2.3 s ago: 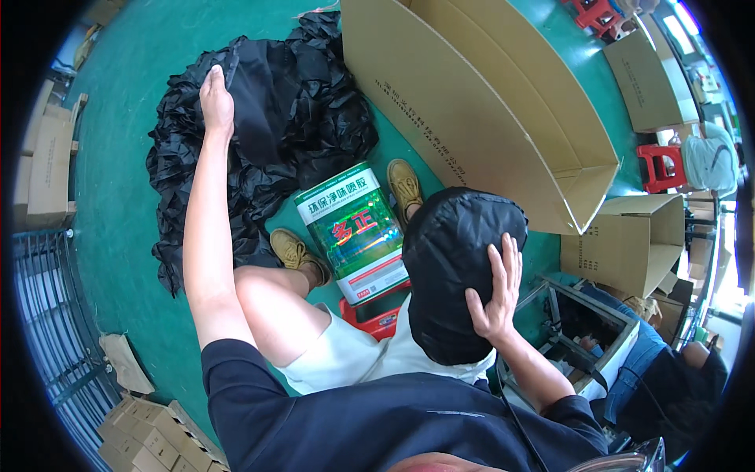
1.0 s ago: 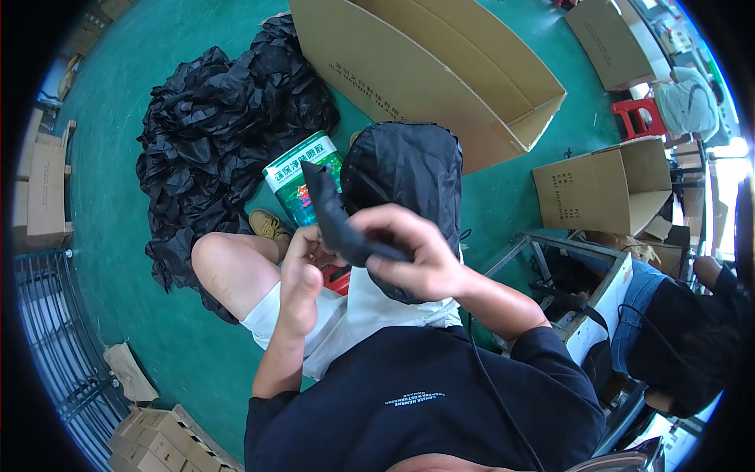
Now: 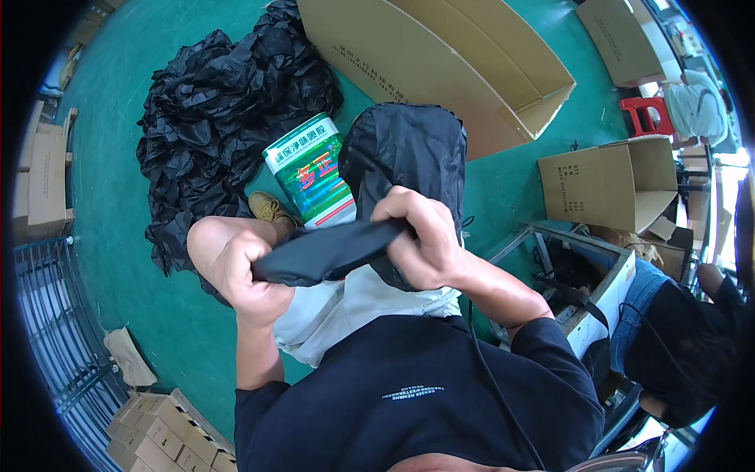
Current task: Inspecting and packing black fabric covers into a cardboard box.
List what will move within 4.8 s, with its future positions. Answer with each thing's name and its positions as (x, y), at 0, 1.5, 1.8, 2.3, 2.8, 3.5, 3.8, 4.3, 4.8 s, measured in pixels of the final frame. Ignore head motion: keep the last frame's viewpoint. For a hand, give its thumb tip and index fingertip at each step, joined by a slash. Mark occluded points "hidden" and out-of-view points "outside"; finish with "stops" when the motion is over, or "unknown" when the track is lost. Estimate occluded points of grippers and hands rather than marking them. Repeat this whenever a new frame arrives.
black fabric cover: (328, 253) (356, 270) (355, 260) (360, 264) (385, 298) (407, 148) (397, 156) (396, 191) (399, 194)
left hand: (297, 248)/(261, 262) (314, 306)/(334, 267) (308, 266)/(331, 226) (278, 271)/(289, 260) (253, 284)/(272, 285) (323, 109)/(340, 111) (336, 110)/(349, 113) (337, 142)/(351, 145) (338, 139)/(352, 147)
right hand: (398, 234)/(382, 219) (405, 268)/(369, 246) (391, 268)/(368, 253) (417, 233)/(406, 218) (516, 252)/(492, 276) (472, 111)/(462, 113) (452, 109)/(442, 109) (442, 143)/(436, 147) (447, 143)/(437, 148)

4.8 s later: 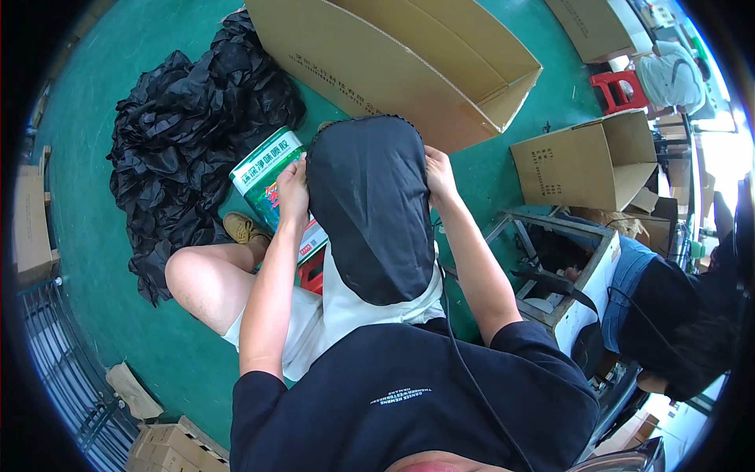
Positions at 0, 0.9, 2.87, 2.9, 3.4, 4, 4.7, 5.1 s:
left hand: (301, 154)/(316, 161) (325, 228)/(325, 225) (392, 168)/(349, 121) (400, 173)/(359, 124) (414, 284)/(401, 236) (235, 155)/(230, 154) (201, 138)/(196, 135) (174, 110)/(173, 113)
right hand: (413, 145)/(404, 152) (441, 182)/(435, 185) (420, 219)/(432, 204) (419, 220)/(431, 205) (401, 170)/(405, 141) (388, 236)/(379, 195) (404, 263)/(404, 221) (397, 258)/(393, 216)

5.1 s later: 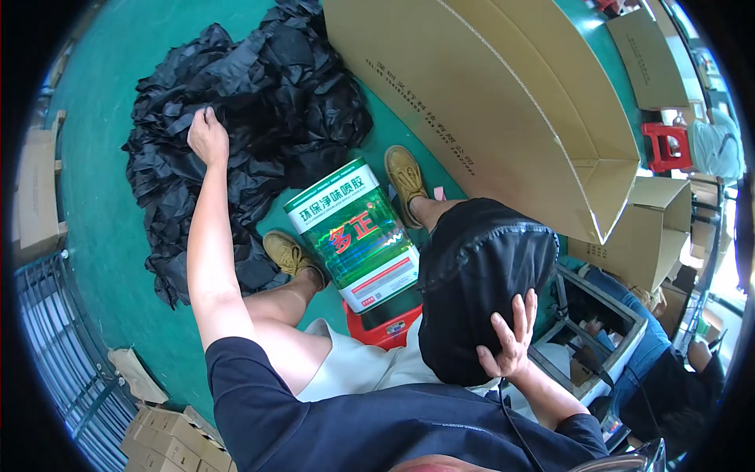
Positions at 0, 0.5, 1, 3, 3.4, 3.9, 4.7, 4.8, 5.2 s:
black fabric cover: (242, 124) (249, 202) (409, 408) (418, 413) (435, 450) (478, 456) (447, 262) (452, 270) (464, 280)
left hand: (209, 108)/(207, 110) (107, 189)/(139, 138) outside/(356, 436) (328, 420)/(325, 419) outside/(355, 471) outside/(350, 444) (388, 202)/(399, 211) (392, 221)/(403, 222) (381, 253)/(397, 248)
right hand: (480, 346)/(491, 315) (487, 352)/(497, 320) (404, 418)/(459, 350) (462, 396)/(445, 379) (479, 403)/(458, 402) (535, 424)/(530, 409) (504, 202)/(494, 200) (504, 206)/(494, 203) (535, 228)/(527, 227)

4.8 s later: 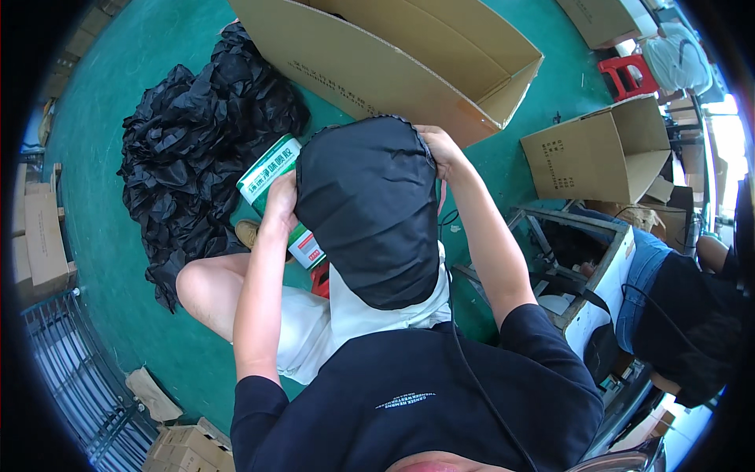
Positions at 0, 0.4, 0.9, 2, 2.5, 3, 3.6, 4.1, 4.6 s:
black fabric cover: hidden hidden hidden hidden hidden hidden hidden (214, 141) (206, 120)
left hand: (304, 167)/(317, 170) (288, 187)/(307, 185) (333, 237)/(341, 238) (258, 192)/(252, 196) (227, 166)/(222, 160) (229, 149)/(230, 147) (222, 154)/(219, 143) (204, 139)/(202, 142) (158, 99)/(166, 93)
right hand: (403, 135)/(395, 136) (437, 144)/(430, 147) (430, 197)/(433, 184) (370, 207)/(368, 151) (382, 207)/(381, 152) (386, 195)/(395, 147) (380, 203)/(387, 153) (382, 201)/(391, 149) (368, 200)/(374, 146)

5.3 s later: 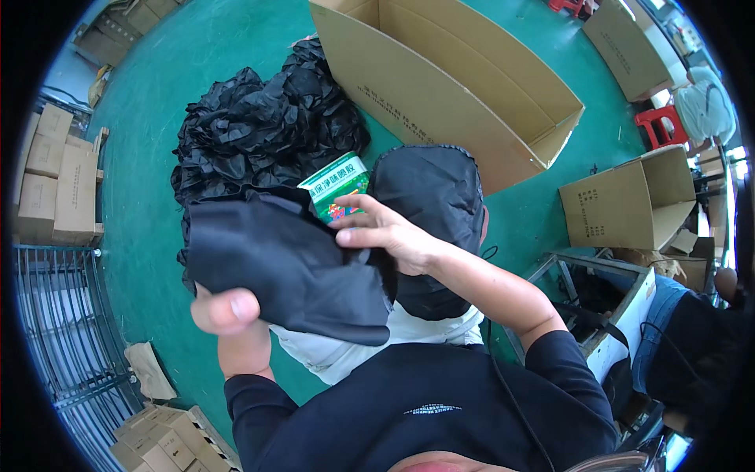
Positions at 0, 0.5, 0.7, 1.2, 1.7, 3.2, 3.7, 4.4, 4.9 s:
black fabric cover: (289, 265) (327, 245) (322, 239) (351, 247) (326, 278) (417, 210) (416, 200) (424, 200) (428, 219)
left hand: (245, 297)/(253, 201) (246, 272)/(236, 247) (282, 270)/(243, 242) (319, 245)/(318, 232) (265, 266)/(291, 272) (367, 172)/(374, 175) (349, 219)/(356, 210) (401, 248)/(405, 249) (414, 263)/(416, 283)
right hand: (341, 235)/(336, 207) (395, 243)/(377, 192) (384, 255)/(360, 204) (379, 268)/(356, 219) (377, 234)/(361, 216) (458, 167)/(453, 174) (495, 203)/(490, 179) (482, 224)/(473, 219) (473, 247)/(472, 262)

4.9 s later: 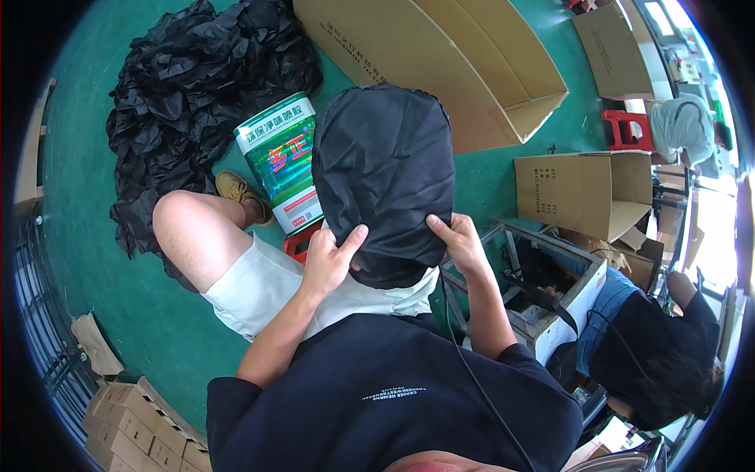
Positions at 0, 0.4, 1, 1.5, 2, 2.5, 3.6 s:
black fabric cover: (385, 177) (384, 185) (383, 187) (388, 185) (393, 179) (394, 178) (350, 183)
stack of black fabric covers: (385, 201) (385, 201) (385, 201) (387, 187) (393, 181) (392, 180) (348, 185)
large open cardboard box: (434, 57) (434, 57) (434, 57) (434, 57) (435, 45) (460, 64) (494, 95)
left hand: (365, 226)/(364, 246) (331, 207)/(304, 199) (386, 156)/(371, 107) (394, 186)/(376, 132) (374, 181)/(355, 130) (367, 182)/(348, 128) (286, 155)/(295, 157)
right hand: (432, 214)/(427, 228) (442, 211)/(459, 198) (394, 133)/(405, 96) (409, 137)/(417, 103) (494, 128)/(502, 131) (513, 173)/(522, 177) (382, 149)/(391, 125)

